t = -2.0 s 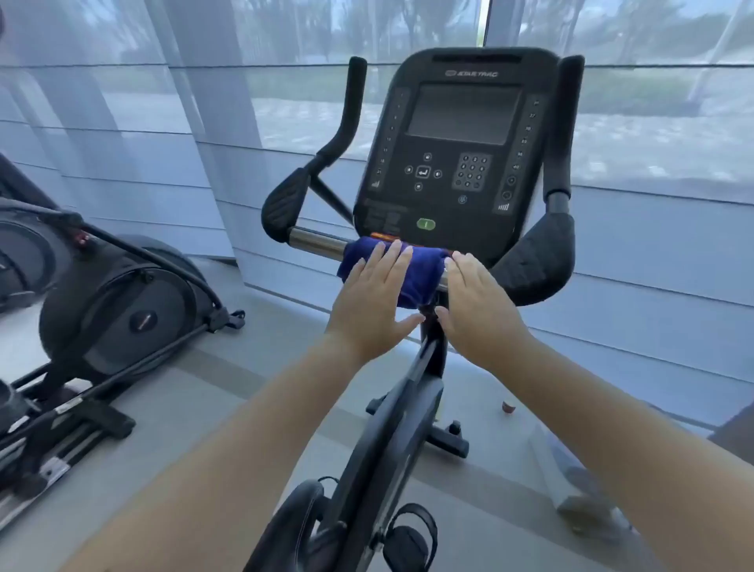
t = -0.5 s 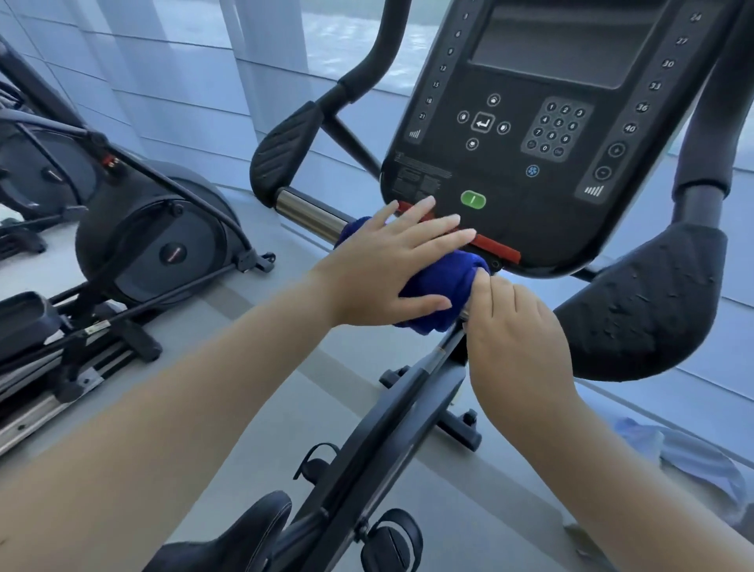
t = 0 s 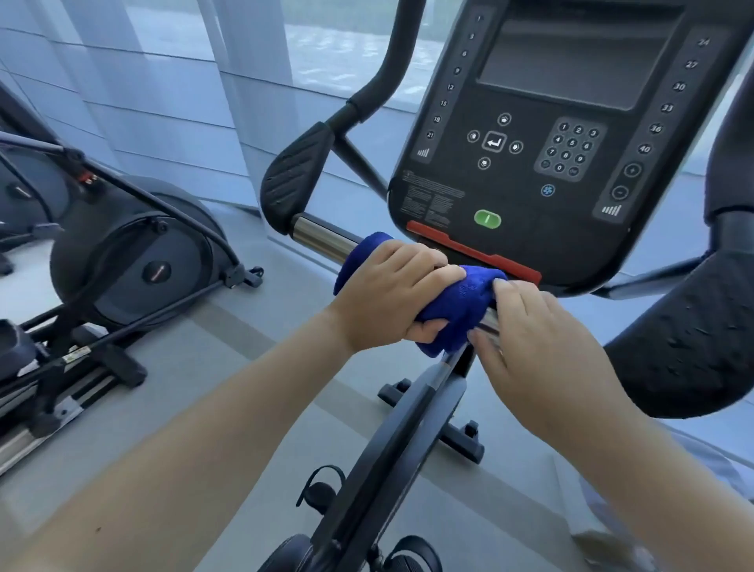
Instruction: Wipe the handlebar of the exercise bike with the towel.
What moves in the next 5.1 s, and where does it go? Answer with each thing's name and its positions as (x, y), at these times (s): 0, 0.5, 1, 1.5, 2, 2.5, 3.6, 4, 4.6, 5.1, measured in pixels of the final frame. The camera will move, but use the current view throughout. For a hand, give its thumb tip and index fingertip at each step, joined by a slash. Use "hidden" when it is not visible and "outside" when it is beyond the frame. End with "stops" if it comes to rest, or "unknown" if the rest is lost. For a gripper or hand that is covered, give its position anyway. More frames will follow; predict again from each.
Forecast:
blue towel: (424, 292) (362, 249) (188, 157) (281, 189) (285, 181) (294, 168) (290, 164) (286, 185) (280, 168) (287, 173)
left hand: (451, 305)/(457, 265) (368, 235)/(363, 219) (150, 143)/(163, 130) (308, 190)/(275, 155) (314, 168)/(284, 130) (325, 156)/(304, 121) (324, 169)/(313, 125) (297, 196)/(296, 164) (303, 122)/(309, 150) (306, 134)/(310, 158)
right hand: (480, 338)/(498, 306) (394, 266)/(417, 208) (377, 279)/(387, 269) (388, 297)/(409, 295) (386, 305)/(413, 295) (371, 269)/(402, 264) (370, 271)/(403, 268) (370, 272)/(401, 271) (368, 276)/(399, 275) (372, 269)/(403, 267)

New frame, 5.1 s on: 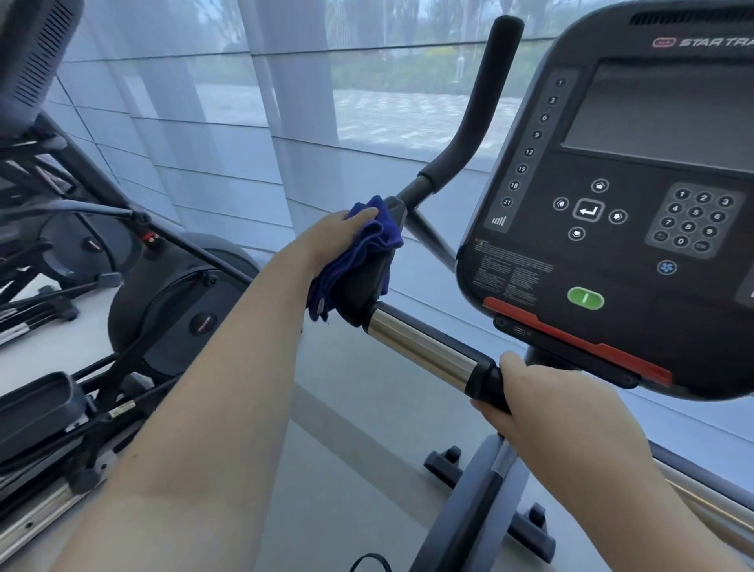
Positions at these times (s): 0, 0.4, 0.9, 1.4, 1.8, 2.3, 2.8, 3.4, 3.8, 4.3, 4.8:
blue towel: (356, 252) (353, 276) (357, 284) (393, 260) (388, 254) (395, 261) (395, 266) (376, 194) (384, 222) (375, 220) (399, 248)
left hand: (380, 213)/(379, 234) (354, 247)/(348, 236) (346, 248)/(355, 243) (405, 306)/(384, 270) (420, 313)/(335, 302) (419, 316)/(336, 304) (416, 315)/(332, 304) (418, 314)/(333, 301) (417, 313)/(332, 301) (417, 312)/(332, 301) (430, 325)/(379, 285)
right hand: (470, 381)/(513, 382) (446, 372)/(484, 330) (367, 281)/(377, 269) (420, 233)/(454, 215) (357, 229)/(392, 243) (359, 237)/(386, 256) (364, 235)/(376, 258) (357, 205)/(365, 190) (379, 256)/(332, 238) (392, 230)/(336, 232) (411, 236)/(350, 249)

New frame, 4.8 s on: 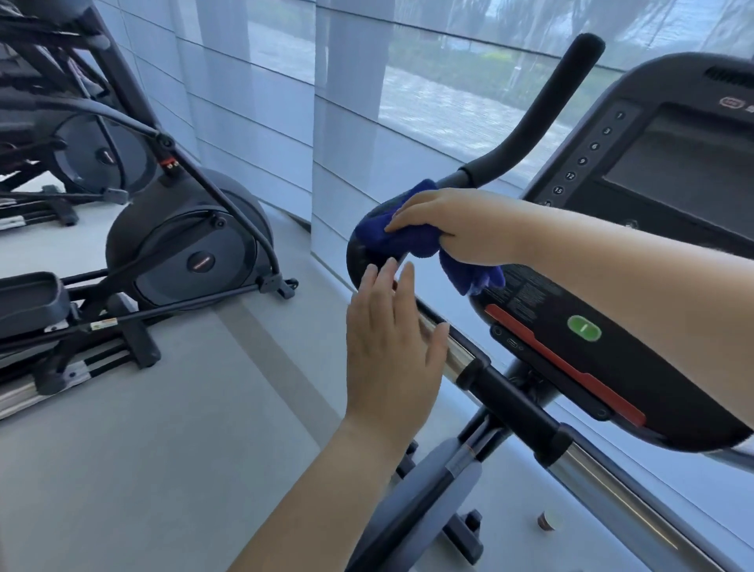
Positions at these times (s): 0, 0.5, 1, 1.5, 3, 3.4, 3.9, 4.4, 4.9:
blue towel: (430, 236) (744, 401) outside outside outside outside outside outside outside
left hand: (443, 315)/(403, 266) (626, 436)/(607, 441) (717, 513)/(650, 535) (715, 521)/(637, 523) (707, 506)/(657, 542) (699, 505)/(654, 544) (684, 499)/(638, 530) (691, 499)/(638, 527) (719, 515)/(654, 546)
right hand: (444, 227)/(383, 225) outside/(661, 308) unknown

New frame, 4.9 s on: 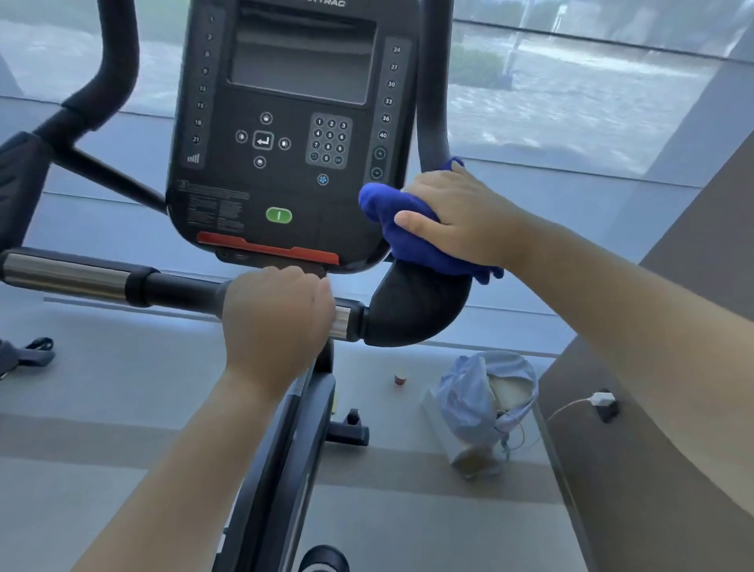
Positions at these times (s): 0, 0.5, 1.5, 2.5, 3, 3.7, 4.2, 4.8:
blue towel: (426, 230) (422, 249) (425, 260) (411, 285) (358, 301) (351, 310) (400, 262) (379, 264)
left hand: (310, 271)/(298, 315) (323, 258)/(319, 255) (444, 248)/(407, 237) (425, 291)/(381, 270) (343, 326)/(307, 253) (272, 343)/(255, 288) stops
right hand: (399, 210)/(410, 223) (482, 198)/(461, 168) (453, 289)/(457, 246) (448, 298)/(476, 251) (383, 246)/(373, 227) (362, 338)/(358, 283) (415, 264)/(410, 222) (385, 274)/(379, 253)

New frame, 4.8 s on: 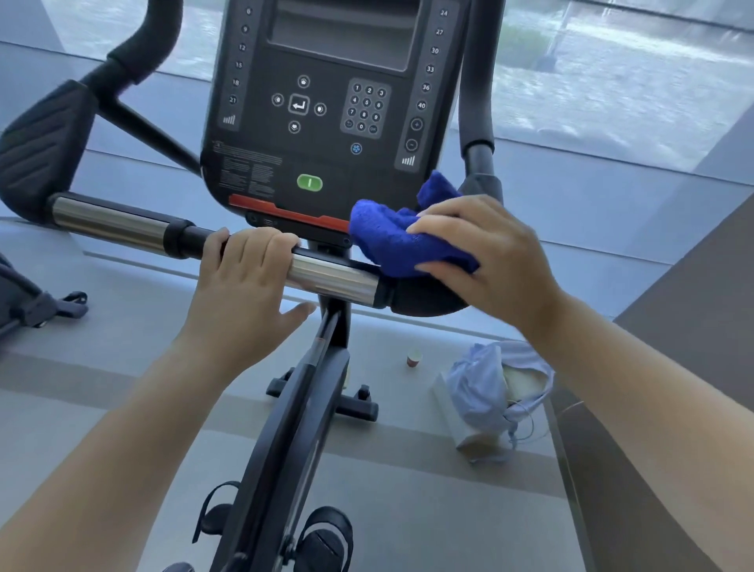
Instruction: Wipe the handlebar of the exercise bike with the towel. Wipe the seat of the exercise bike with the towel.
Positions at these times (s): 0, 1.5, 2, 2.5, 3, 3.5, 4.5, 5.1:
blue towel: (415, 233) (432, 202) (420, 253) (436, 239) (442, 207) (436, 286) outside outside
left hand: (305, 305)/(286, 249) (336, 295)/(290, 249) (340, 294)/(290, 255) (335, 302)/(283, 255) (344, 295)/(285, 225) (402, 302)/(377, 269) outside outside
right hand: (420, 243)/(416, 222) (418, 207)/(429, 177) (408, 262)/(409, 230) (416, 255)/(431, 237) (432, 220)/(436, 194) (427, 309)/(411, 251) (317, 520)/(282, 470) outside

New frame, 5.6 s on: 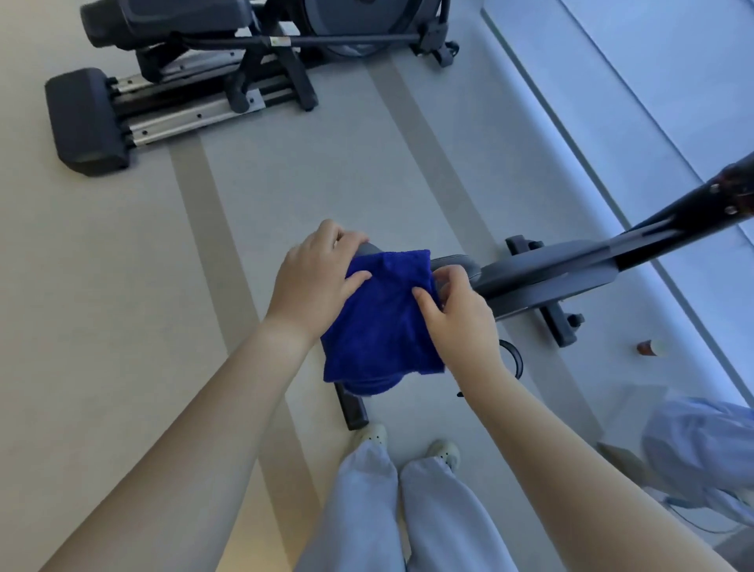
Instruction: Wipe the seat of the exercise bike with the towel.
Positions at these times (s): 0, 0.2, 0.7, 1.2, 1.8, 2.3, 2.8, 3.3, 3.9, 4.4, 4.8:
blue towel: (383, 318) (379, 316) (376, 302) (378, 311) (380, 280) (383, 325) (383, 298) (376, 273) (393, 309) (395, 324) (392, 307)
left hand: (363, 273)/(358, 242) (400, 310)/(386, 273) (407, 305)/(382, 261) (416, 324)/(384, 280) (420, 276)/(384, 237) (430, 353)/(389, 303) (430, 307)/(381, 256) (416, 266)/(379, 239) (433, 331)/(399, 291) (360, 292)/(339, 252) (340, 280)/(354, 256)
right hand: (420, 286)/(428, 277) (442, 303)/(443, 284) (480, 309)/(498, 281) (454, 297)/(472, 267) (456, 299)/(454, 263) (458, 297)/(455, 263) (457, 299)/(456, 263) (456, 297)/(454, 260) (458, 295)/(456, 261) (410, 315)/(409, 281) (355, 324)/(379, 289)

